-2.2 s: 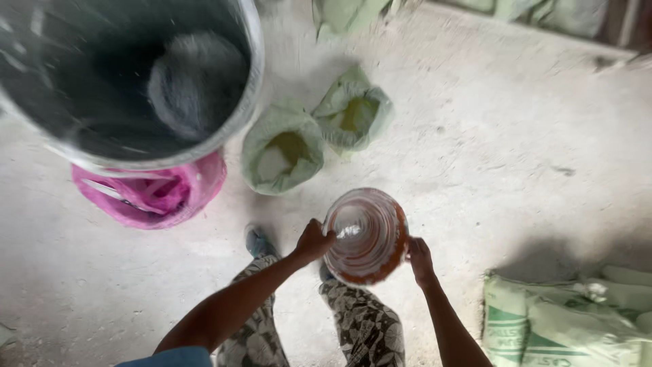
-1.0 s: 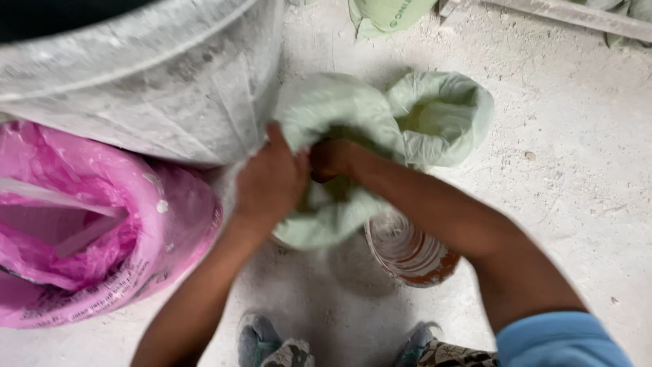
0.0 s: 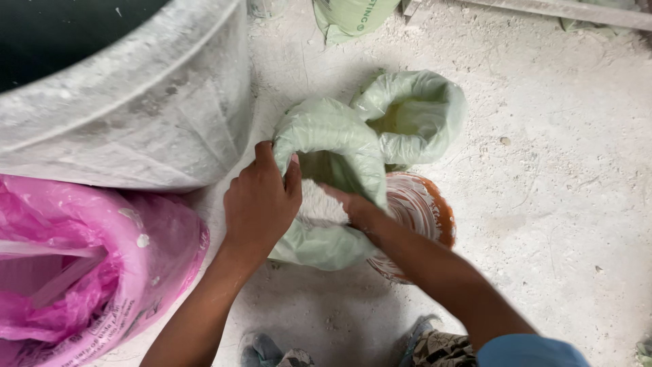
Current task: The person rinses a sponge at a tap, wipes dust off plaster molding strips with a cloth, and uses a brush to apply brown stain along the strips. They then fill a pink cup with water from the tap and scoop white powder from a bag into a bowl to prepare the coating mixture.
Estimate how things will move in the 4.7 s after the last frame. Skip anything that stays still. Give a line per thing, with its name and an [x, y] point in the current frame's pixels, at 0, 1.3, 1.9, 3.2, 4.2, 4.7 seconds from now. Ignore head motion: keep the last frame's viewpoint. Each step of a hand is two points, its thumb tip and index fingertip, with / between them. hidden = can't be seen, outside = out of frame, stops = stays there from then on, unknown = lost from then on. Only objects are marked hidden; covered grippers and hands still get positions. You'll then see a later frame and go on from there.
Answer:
left hand: [297, 161]/[273, 152] [295, 164]/[281, 127] [299, 162]/[287, 132] [331, 177]/[326, 163] [281, 181]/[290, 144] [288, 178]/[299, 142]
right hand: [290, 207]/[283, 209] [417, 191]/[393, 179] [281, 159]/[272, 164] [391, 235]/[379, 210] [293, 178]/[296, 178] [290, 182]/[287, 179]

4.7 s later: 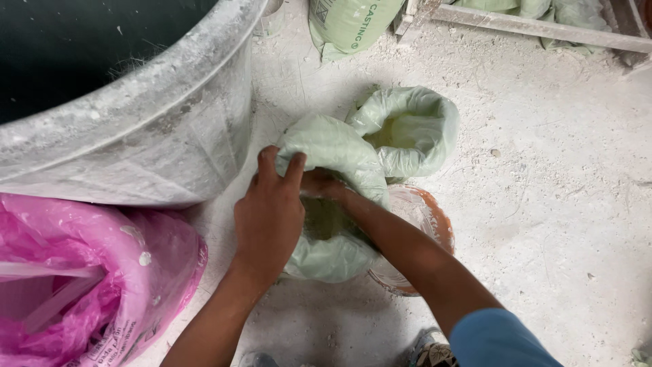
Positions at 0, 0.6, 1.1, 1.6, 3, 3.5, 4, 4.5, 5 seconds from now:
left hand: [290, 192]/[300, 156] [290, 185]/[294, 156] [311, 190]/[310, 159] [301, 186]/[295, 152] [310, 188]/[301, 155] [314, 193]/[305, 163] [289, 195]/[292, 154] [290, 201]/[297, 163] [293, 192]/[295, 158]
right hand: [287, 196]/[284, 193] [296, 227]/[291, 221] [378, 219]/[363, 197] [413, 229]/[395, 213] [329, 225]/[322, 206] [389, 232]/[383, 211] [361, 196]/[346, 179] [260, 225]/[255, 205] [335, 215]/[328, 202]

